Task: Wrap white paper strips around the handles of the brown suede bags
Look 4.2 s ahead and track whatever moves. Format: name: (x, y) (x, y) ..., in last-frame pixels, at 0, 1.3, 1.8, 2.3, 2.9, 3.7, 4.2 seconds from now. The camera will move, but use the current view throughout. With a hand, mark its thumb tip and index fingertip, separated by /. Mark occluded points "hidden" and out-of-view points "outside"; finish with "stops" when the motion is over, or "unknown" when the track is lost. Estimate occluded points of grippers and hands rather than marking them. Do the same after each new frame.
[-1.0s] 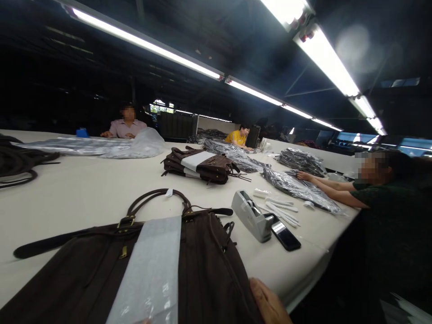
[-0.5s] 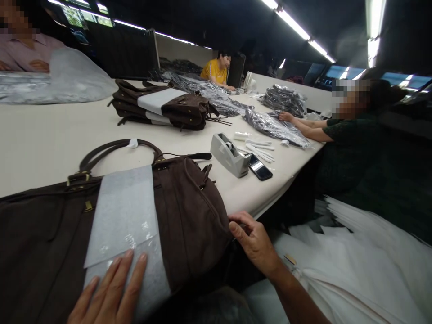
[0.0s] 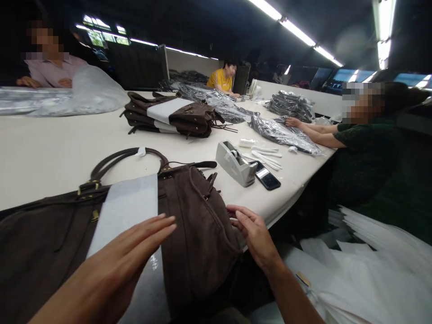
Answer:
brown suede bag with white paper band: (127, 241) (156, 211) (155, 203) (159, 201) (160, 212) (168, 210) (164, 208)
left hand: (150, 241)/(184, 219) (194, 195)/(190, 211) (179, 193)/(178, 204) (199, 190)/(204, 197) (213, 185)/(219, 191) (224, 196)/(227, 199) (230, 199)/(230, 204)
right hand: (236, 211)/(226, 209) (205, 199)/(203, 205) unknown

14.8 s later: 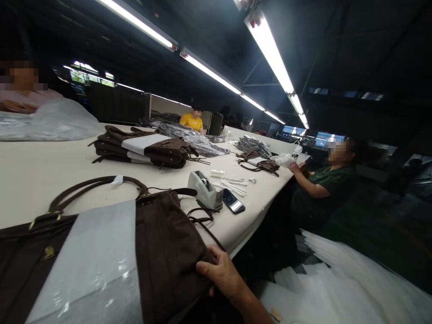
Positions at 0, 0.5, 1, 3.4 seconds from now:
brown suede bag with white paper band: (95, 270) (85, 281) (86, 281) (95, 252)
right hand: (195, 265)/(197, 252) (191, 294)/(186, 271) unknown

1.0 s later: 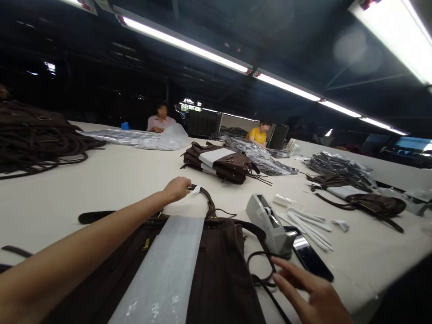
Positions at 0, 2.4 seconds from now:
brown suede bag with white paper band: (162, 274) (171, 261)
left hand: (190, 191)/(189, 191) (189, 153)/(191, 157)

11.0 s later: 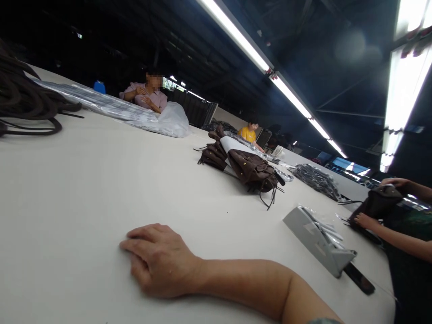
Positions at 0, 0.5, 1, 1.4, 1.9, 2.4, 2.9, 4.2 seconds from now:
right hand: (131, 262)/(118, 246) (115, 262)/(102, 248) (105, 259)/(70, 261) (92, 261)/(62, 261) (85, 261)/(56, 276) (79, 261)/(60, 271) (85, 257)/(62, 267) (90, 256)/(60, 272)

